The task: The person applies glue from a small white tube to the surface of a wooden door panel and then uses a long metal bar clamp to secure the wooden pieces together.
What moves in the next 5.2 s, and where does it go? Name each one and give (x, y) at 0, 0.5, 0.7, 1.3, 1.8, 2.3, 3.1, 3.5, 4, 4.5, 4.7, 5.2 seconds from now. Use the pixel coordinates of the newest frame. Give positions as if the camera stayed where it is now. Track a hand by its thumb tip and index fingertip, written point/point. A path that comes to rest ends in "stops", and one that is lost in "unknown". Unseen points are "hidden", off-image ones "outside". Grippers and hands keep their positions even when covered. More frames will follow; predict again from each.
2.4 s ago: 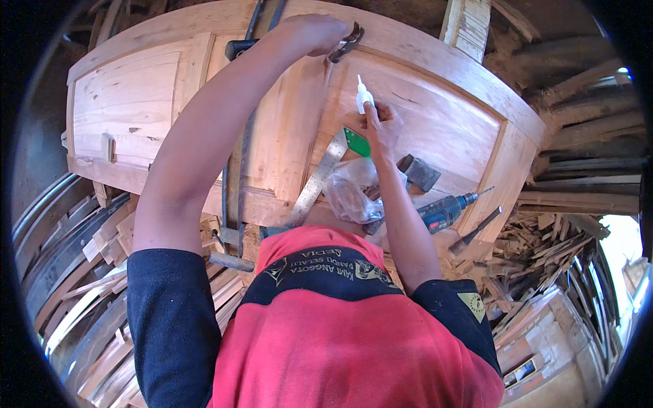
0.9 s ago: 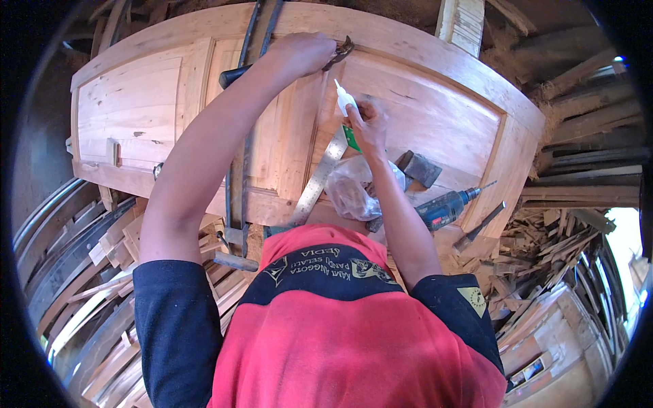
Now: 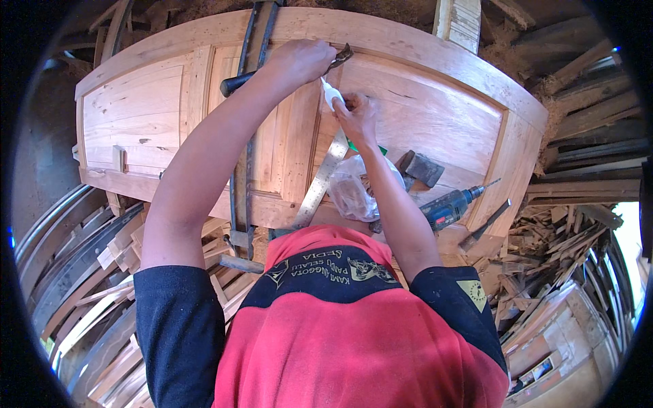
small white glue bottle: (333, 96) (332, 96) (332, 97) (398, 116) (412, 173) (389, 201) (370, 177) (350, 69) (344, 67) (395, 91) (395, 92) (434, 151)
claw hammer with orange and black handle: (292, 64) (292, 65) (292, 65) (276, 76) (237, 207) (243, 212) (270, 189) (269, 202) stops
left hand: (322, 58)/(321, 57) (322, 57)/(320, 58) (321, 60)/(319, 54) (314, 69)/(306, 66) (233, 178)/(233, 189) (245, 198)/(245, 200) (274, 197)/(266, 184) (265, 229)/(260, 223) (285, 244)/(283, 243) (299, 240)/(301, 242) (298, 249)/(300, 252) (269, 244)/(275, 243)
right hand: (336, 99)/(340, 100) (335, 100)/(338, 102) (336, 102)/(339, 103) (401, 129)/(402, 122) (411, 186)/(415, 176) (385, 217)/(390, 205) (365, 192)/(369, 180) (348, 76)/(352, 71) (344, 71)/(349, 66) (389, 97)/(398, 92) (389, 98)/(399, 91) (425, 146)/(438, 138)

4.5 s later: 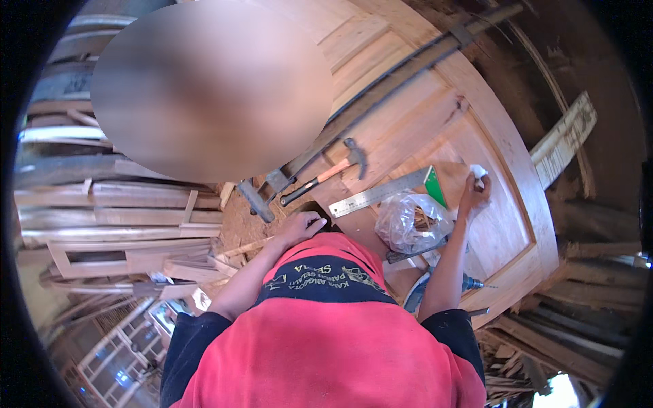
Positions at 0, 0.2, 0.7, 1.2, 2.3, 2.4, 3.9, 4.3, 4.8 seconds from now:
small white glue bottle: (477, 172) (476, 172) (477, 233) hidden (478, 173) stops
left hand: (324, 221)/(320, 223) (316, 227)/(312, 231) (299, 204)/(303, 207) (327, 203)/(320, 201) (332, 225)/(354, 210) (331, 221)/(353, 205) (505, 236)/(508, 227) stops
right hand: (471, 173)/(479, 174) (470, 173)/(479, 174) (476, 225)/(488, 226) (300, 290)/(302, 290) (351, 301)/(353, 300) (358, 301)/(360, 300) (480, 280)/(480, 276) (497, 290)/(496, 287) (483, 284)/(482, 281)

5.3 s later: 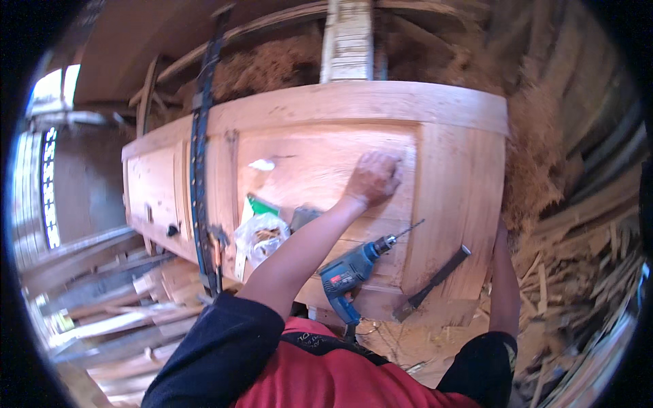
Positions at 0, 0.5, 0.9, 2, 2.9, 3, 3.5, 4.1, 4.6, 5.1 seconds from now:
left hand: (398, 168)/(395, 158) (408, 173)/(404, 159) (338, 189)/(339, 178) (206, 170)/(200, 167) stops
right hand: (487, 220)/(491, 223) (537, 233)/(538, 234) (397, 264)/(404, 261) (245, 134)/(249, 130) (245, 154)/(243, 132) (243, 158)/(241, 134) (242, 161)/(238, 140) (244, 151)/(240, 132) (248, 158)/(244, 141) (273, 133)/(281, 130)

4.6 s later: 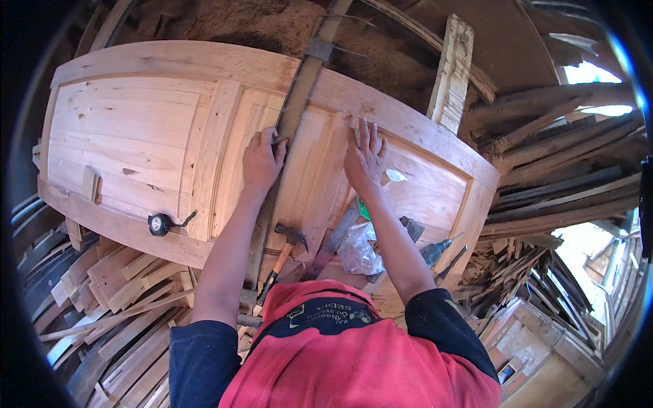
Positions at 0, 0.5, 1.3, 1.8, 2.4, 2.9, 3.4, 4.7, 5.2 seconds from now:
small white glue bottle: (395, 175) (395, 175) (370, 157) (364, 143) (363, 144) (363, 143) (365, 145) (378, 281) (408, 318)
right hand: (353, 150)/(353, 130) (427, 157)/(430, 157) (367, 167)/(370, 160) (363, 150)/(367, 145) (362, 150)/(366, 149) (362, 150)/(366, 148) (364, 152)/(365, 150) (366, 276)/(370, 259) (395, 311)/(398, 295)

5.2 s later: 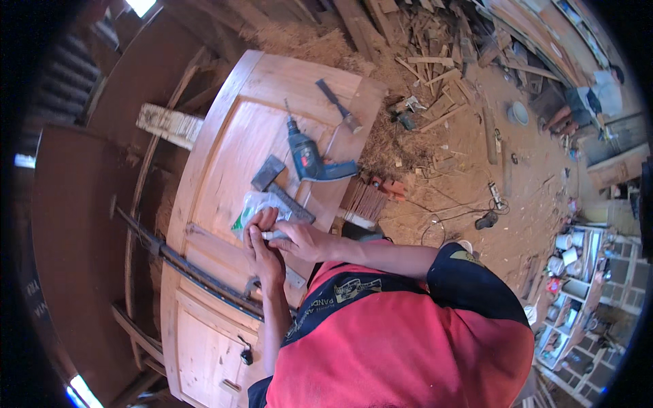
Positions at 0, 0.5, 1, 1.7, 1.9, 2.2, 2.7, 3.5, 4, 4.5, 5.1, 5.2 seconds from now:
small white glue bottle: (273, 236) (321, 175) (324, 175) (389, 400) (416, 393) (439, 374) (451, 377) (501, 348) (540, 325) (588, 293) (598, 261) (599, 254)
left hand: (251, 228)/(260, 214) (320, 180)/(314, 168) (343, 277)/(326, 269) (392, 397)/(387, 401) (413, 392)/(414, 392) (436, 374)/(440, 374) (454, 376)/(460, 375) (549, 308)/(549, 306) (542, 250)/(540, 244) (548, 243)/(546, 238) (583, 210)/(582, 207) (585, 209)/(584, 206)
right hand: (272, 244)/(269, 231) (337, 183)/(329, 183) (325, 176)/(317, 168) (380, 393)/(376, 392) (382, 395)/(378, 393) (393, 407)/(390, 404) (450, 377)/(451, 376) (503, 346)/(500, 347) (541, 324)/(538, 325) (589, 289)/(588, 290) (599, 257)/(597, 259) (600, 251)/(599, 253)

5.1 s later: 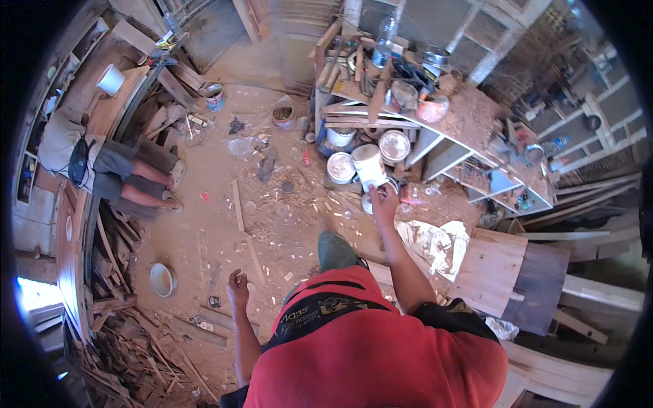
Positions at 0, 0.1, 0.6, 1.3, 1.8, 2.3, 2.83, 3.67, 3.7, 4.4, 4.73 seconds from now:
small white glue bottle: (382, 190) (366, 162) hidden hidden hidden hidden hidden hidden hidden hidden hidden
left hand: (245, 277)/(241, 272) (241, 274)/(237, 269) (299, 324)/(294, 326) (298, 311)/(304, 312) (331, 359)/(339, 352) (338, 381)/(343, 372) outside/(327, 407) outside outside outside outside
right hand: (372, 186)/(375, 189) (358, 157)/(363, 161) (354, 102)/(363, 100) (324, 146)/(335, 145) (285, 264)/(289, 256) (239, 334)/(239, 326) outside outside outside outside outside

